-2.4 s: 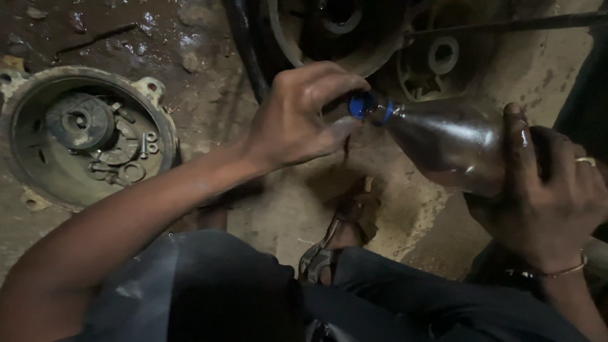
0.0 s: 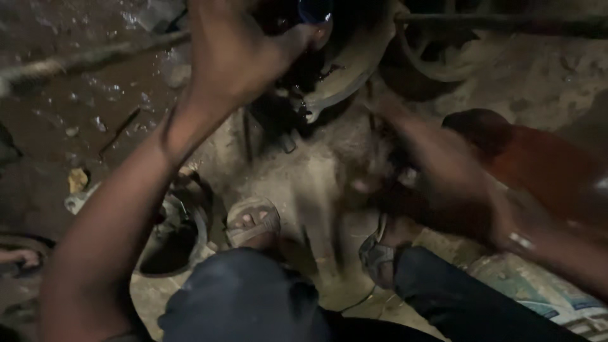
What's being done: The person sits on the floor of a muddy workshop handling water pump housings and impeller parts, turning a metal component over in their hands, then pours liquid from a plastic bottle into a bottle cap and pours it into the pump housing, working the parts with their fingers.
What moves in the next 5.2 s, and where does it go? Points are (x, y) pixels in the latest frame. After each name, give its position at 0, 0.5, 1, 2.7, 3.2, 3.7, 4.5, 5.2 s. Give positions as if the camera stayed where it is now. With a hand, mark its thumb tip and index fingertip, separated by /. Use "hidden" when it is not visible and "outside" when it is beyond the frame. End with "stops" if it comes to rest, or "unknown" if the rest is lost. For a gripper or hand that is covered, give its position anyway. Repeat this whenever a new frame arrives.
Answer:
blue bottle cap: hidden outside hidden hidden (307, 8) (302, 5) (317, 13) (328, 17)
right hand: (385, 184)/(389, 121) (277, 109)/(297, 83) (311, 67)/(307, 66) (316, 2)/(294, 15) (255, 39)/(246, 27) (348, 12)/(354, 0) (289, 82)/(298, 40) (315, 77)/(314, 32)

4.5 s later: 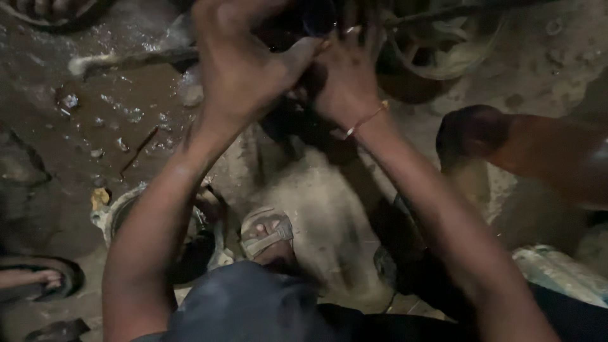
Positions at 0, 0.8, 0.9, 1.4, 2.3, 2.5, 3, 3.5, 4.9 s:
blue bottle cap: (319, 19) (329, 22) (330, 22) (345, 47) (463, 10) outside (440, 4) (444, 4) outside
left hand: (312, 35)/outside (316, 43)/(304, 5) (314, 44)/(301, 8) (337, 65)/(343, 27) (457, 29)/outside (443, 15)/outside (433, 19)/outside (439, 19)/outside (430, 4)/outside
right hand: (295, 93)/(301, 55) (318, 86)/(315, 46) (303, 87)/(317, 46) (330, 109)/(340, 67) (462, 43)/(475, 31) (467, 39)/(469, 30) (486, 27)/(490, 15) (482, 27)/(491, 15) (423, 35)/(440, 8)

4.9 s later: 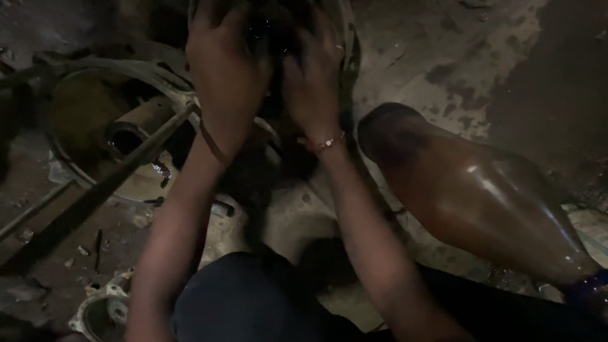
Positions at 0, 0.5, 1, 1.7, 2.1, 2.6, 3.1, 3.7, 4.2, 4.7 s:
blue bottle cap: (258, 33) hidden hidden (261, 125) (220, 168) (215, 174) (216, 183) (230, 219) (239, 217) (250, 206)
left hand: (256, 38)/outside (276, 64)/(278, 31) (237, 37)/outside (274, 132)/(249, 102) (232, 177)/(208, 154) (228, 181)/(202, 155) (225, 194)/(203, 165) (230, 238)/(226, 199) (243, 233)/(230, 205) (249, 218)/(242, 185)
right hand: (290, 53)/(293, 18) (314, 53)/(324, 25) (266, 42)/(268, 19) (293, 57)/(293, 39) (225, 55)/(272, 26) (236, 60)/(273, 29) (272, 74)/(292, 36) (258, 65)/(288, 19) (283, 61)/(291, 22) (248, 46)/(288, 28)

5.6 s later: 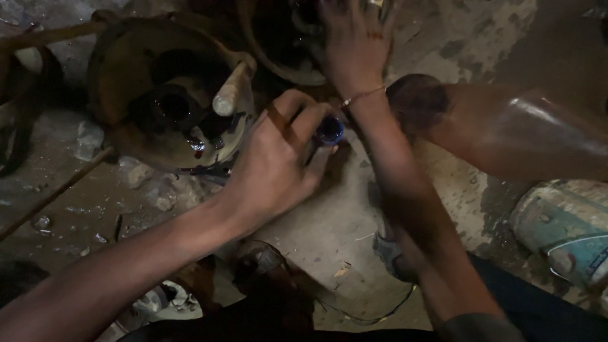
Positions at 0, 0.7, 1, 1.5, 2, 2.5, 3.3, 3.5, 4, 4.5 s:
blue bottle cap: (330, 130) (336, 132) (336, 133) (334, 132) (329, 130) (320, 116) (310, 84) (304, 59) (300, 13) (304, 2)
left hand: (328, 145)/(328, 108) (334, 149)/(335, 112) (335, 151)/(335, 113) (330, 155)/(332, 113) (325, 146)/(328, 109) (322, 132)/(317, 94) (317, 97)/(302, 65) (320, 71)/(304, 41) (307, 32)/(285, 0) (309, 19)/outside
right hand: (328, 26)/outside (336, 37)/(324, 4) (305, 47)/(317, 11) (297, 50)/(312, 25) (281, 45)/outside (290, 34)/outside (358, 57)/(362, 39) (364, 34)/(367, 14) (355, 17)/outside (335, 31)/outside

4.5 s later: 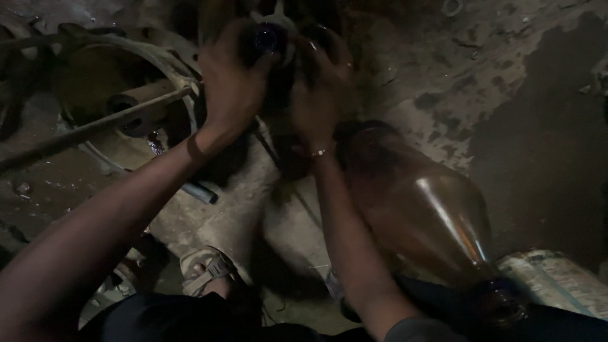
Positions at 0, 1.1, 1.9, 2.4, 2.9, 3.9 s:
left hand: (273, 54)/(255, 29) (273, 63)/(250, 33) (274, 42)/(251, 4) (276, 42)/(259, 7) (278, 55)/(287, 19) (299, 79)/(293, 68)
right hand: (301, 69)/(305, 38) (317, 50)/(316, 20) (314, 44)/(314, 21) (310, 50)/(315, 22) (310, 49)/(313, 22) (303, 40)/(313, 7)

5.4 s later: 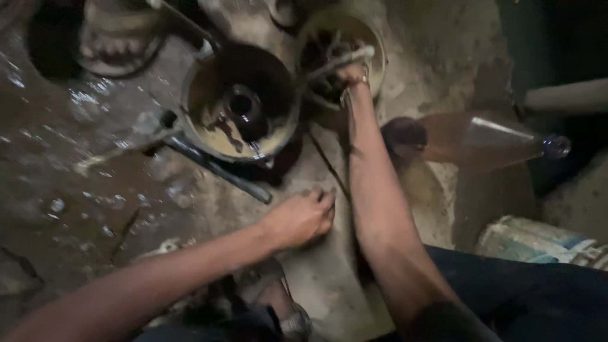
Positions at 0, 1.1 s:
left hand: (320, 224)/(323, 209) (322, 211)/(315, 205)

